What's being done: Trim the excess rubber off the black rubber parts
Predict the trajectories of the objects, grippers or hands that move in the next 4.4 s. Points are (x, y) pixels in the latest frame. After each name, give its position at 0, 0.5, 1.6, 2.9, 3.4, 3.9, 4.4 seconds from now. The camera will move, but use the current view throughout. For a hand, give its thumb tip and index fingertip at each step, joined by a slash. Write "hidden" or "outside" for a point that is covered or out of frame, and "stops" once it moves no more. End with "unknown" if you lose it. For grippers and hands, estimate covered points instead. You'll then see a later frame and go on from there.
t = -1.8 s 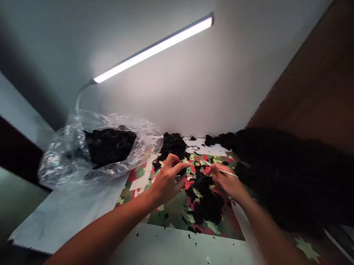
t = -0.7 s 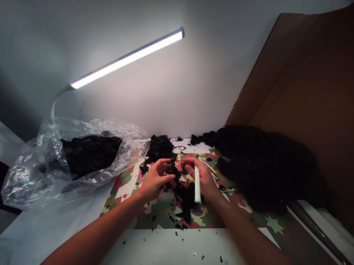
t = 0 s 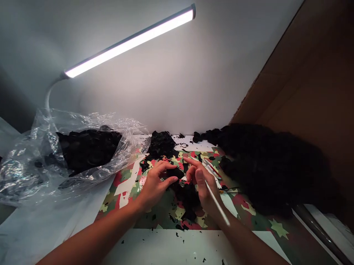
white-handled trimming knife: (215, 199) (208, 192) (206, 173) (179, 196) (189, 176) (188, 175) hidden
round black rubber part: (175, 174) (174, 171) (175, 175) (175, 181) (180, 180) (182, 186) (176, 178)
left hand: (177, 176)/(178, 168) (176, 176)/(173, 157) (178, 179)/(175, 161) (179, 185)/(182, 179) (182, 182)/(181, 183) (181, 183)/(183, 187) (180, 180)/(180, 181)
right hand: (197, 168)/(183, 160) (185, 173)/(186, 176) (196, 167)/(198, 173) (183, 178)/(182, 183) (190, 179)/(186, 176) (193, 169)/(190, 168) (179, 174)/(178, 174)

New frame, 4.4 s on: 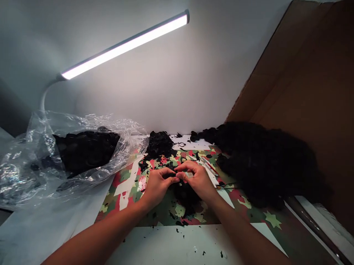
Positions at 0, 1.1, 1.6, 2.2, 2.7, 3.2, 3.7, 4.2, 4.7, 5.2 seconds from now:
white-handled trimming knife: hidden hidden (179, 192) (199, 160) (198, 162) (215, 167) (203, 188) (199, 196) (208, 178) (208, 178)
round black rubber part: (175, 176) (174, 176) (175, 179) (174, 175) (175, 174) (171, 172) (170, 173) (170, 174) (170, 171) (170, 169)
left hand: (179, 177)/(178, 178) (175, 176)/(176, 174) (175, 177)/(176, 175) (177, 175)/(176, 170) (175, 172)/(174, 170) (174, 171)/(171, 172) (172, 171)/(171, 172) (172, 171)/(171, 172) (173, 170)/(172, 169) (169, 164)/(174, 163)
right hand: (177, 171)/(177, 171) (184, 167)/(181, 168) (180, 174)/(177, 177) (186, 166)/(186, 169) (178, 169)/(181, 177) (195, 158)/(185, 166) (177, 175)/(178, 179) (177, 175)/(177, 182) (182, 167)/(183, 173) (184, 165)/(186, 169)

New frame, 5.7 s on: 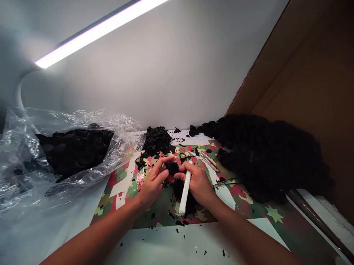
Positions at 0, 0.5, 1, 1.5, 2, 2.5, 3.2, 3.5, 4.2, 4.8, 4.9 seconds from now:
white-handled trimming knife: (186, 189) (196, 192) (221, 179) (190, 192) (195, 193) (186, 190) (187, 190) (183, 192) (197, 177) (199, 190) (199, 190)
round black rubber part: (172, 168) (172, 170) (160, 162) (174, 172) (172, 170) (170, 173) (172, 174) (174, 179) (173, 181) (172, 173) (173, 172)
left hand: (171, 171)/(176, 160) (172, 167)/(173, 163) (162, 160)/(165, 154) (179, 180)/(178, 163) (172, 172)/(172, 165) (174, 175)/(174, 171) (172, 177)/(174, 173) (172, 182)/(177, 178) (169, 183)/(175, 177) (174, 177)/(172, 167) (176, 177)/(176, 166)
right hand: (173, 172)/(180, 177) (175, 174)/(182, 182) (190, 167)/(196, 178) (180, 170)/(177, 173) (177, 169)/(178, 177) (176, 172)/(174, 172) (177, 172)/(175, 171) (179, 173)/(182, 178) (189, 163)/(191, 169) (180, 168)/(178, 175) (177, 169)/(178, 175)

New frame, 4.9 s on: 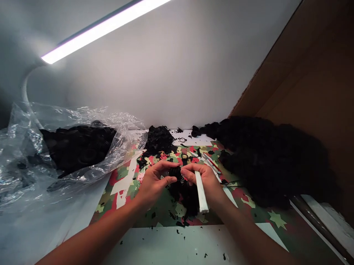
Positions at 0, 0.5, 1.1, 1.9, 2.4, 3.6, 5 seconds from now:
white-handled trimming knife: (201, 191) (207, 182) (218, 181) (196, 178) (206, 180) (209, 188) (197, 183)
round black rubber part: (175, 172) (175, 169) (165, 161) hidden hidden hidden hidden
round black rubber part: hidden hidden hidden hidden hidden (170, 168) (176, 174)
left hand: (178, 178)/(178, 167) (177, 176)/(168, 160) (160, 156)/(168, 163) (104, 121)/(97, 124) (182, 175)/(182, 176) (173, 173)/(170, 163) (178, 176)/(180, 170)
right hand: (180, 170)/(180, 175) (183, 167)/(189, 179) (195, 156)/(199, 174) (189, 159)/(186, 162) (191, 171)/(198, 176) (183, 169)/(183, 175) (179, 170)/(182, 176)

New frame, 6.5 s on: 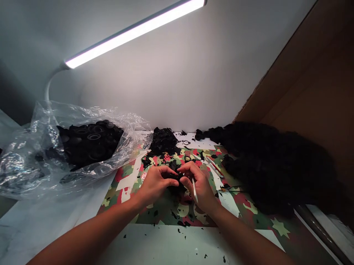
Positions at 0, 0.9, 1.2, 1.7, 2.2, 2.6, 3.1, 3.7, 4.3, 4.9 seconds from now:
white-handled trimming knife: (195, 190) (194, 168) (202, 164) (186, 189) (200, 183) (212, 178) (208, 186) (203, 194) (212, 177) (206, 184)
left hand: (181, 182)/(179, 178) (179, 184)/(178, 183) (183, 182)/(179, 180) (184, 182)/(176, 184) (184, 184)/(174, 185) (182, 182)/(170, 183) (182, 184)/(170, 183) (182, 183)/(169, 183) (182, 186)/(171, 184) (182, 187)/(170, 186)
right hand: (179, 176)/(179, 174) (182, 171)/(183, 178) (184, 165)/(185, 174) (179, 177)/(177, 178) (191, 162)/(188, 173) (185, 174)/(184, 172) (182, 181)/(185, 186) (181, 180)/(176, 182) (184, 174)/(189, 182) (180, 182)/(183, 188)

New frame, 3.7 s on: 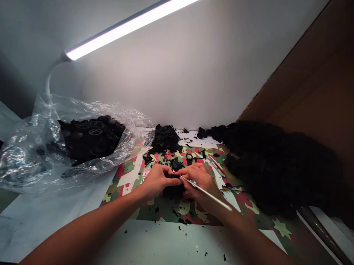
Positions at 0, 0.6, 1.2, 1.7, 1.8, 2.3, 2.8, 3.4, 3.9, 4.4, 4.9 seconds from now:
white-handled trimming knife: (206, 193) (215, 177) (209, 183) (211, 176) (214, 175) (210, 184) (212, 172) (212, 179) (202, 191) (216, 173) (214, 190)
round black rubber part: (175, 177) (176, 177) (175, 179) (176, 177) (177, 177) (175, 179) (177, 178) (176, 177) (179, 185) (179, 176) (178, 175)
left hand: (184, 181)/(171, 180) (184, 184)/(172, 182) (184, 186)/(171, 183) (184, 183)/(172, 181) (184, 183)/(172, 181) (185, 186)/(171, 185) (185, 184)/(172, 182) (183, 182)/(171, 180) (185, 193)/(177, 188) (183, 181)/(175, 179) (183, 178)/(172, 178)
right hand: (183, 178)/(178, 180) (187, 173)/(191, 180) (182, 180)/(185, 186) (186, 171)/(187, 176) (186, 173)/(190, 180) (182, 181)/(183, 186) (189, 167)/(188, 171) (186, 178)/(189, 184) (186, 172)/(182, 174) (189, 175)/(197, 182) (187, 177)/(189, 185)

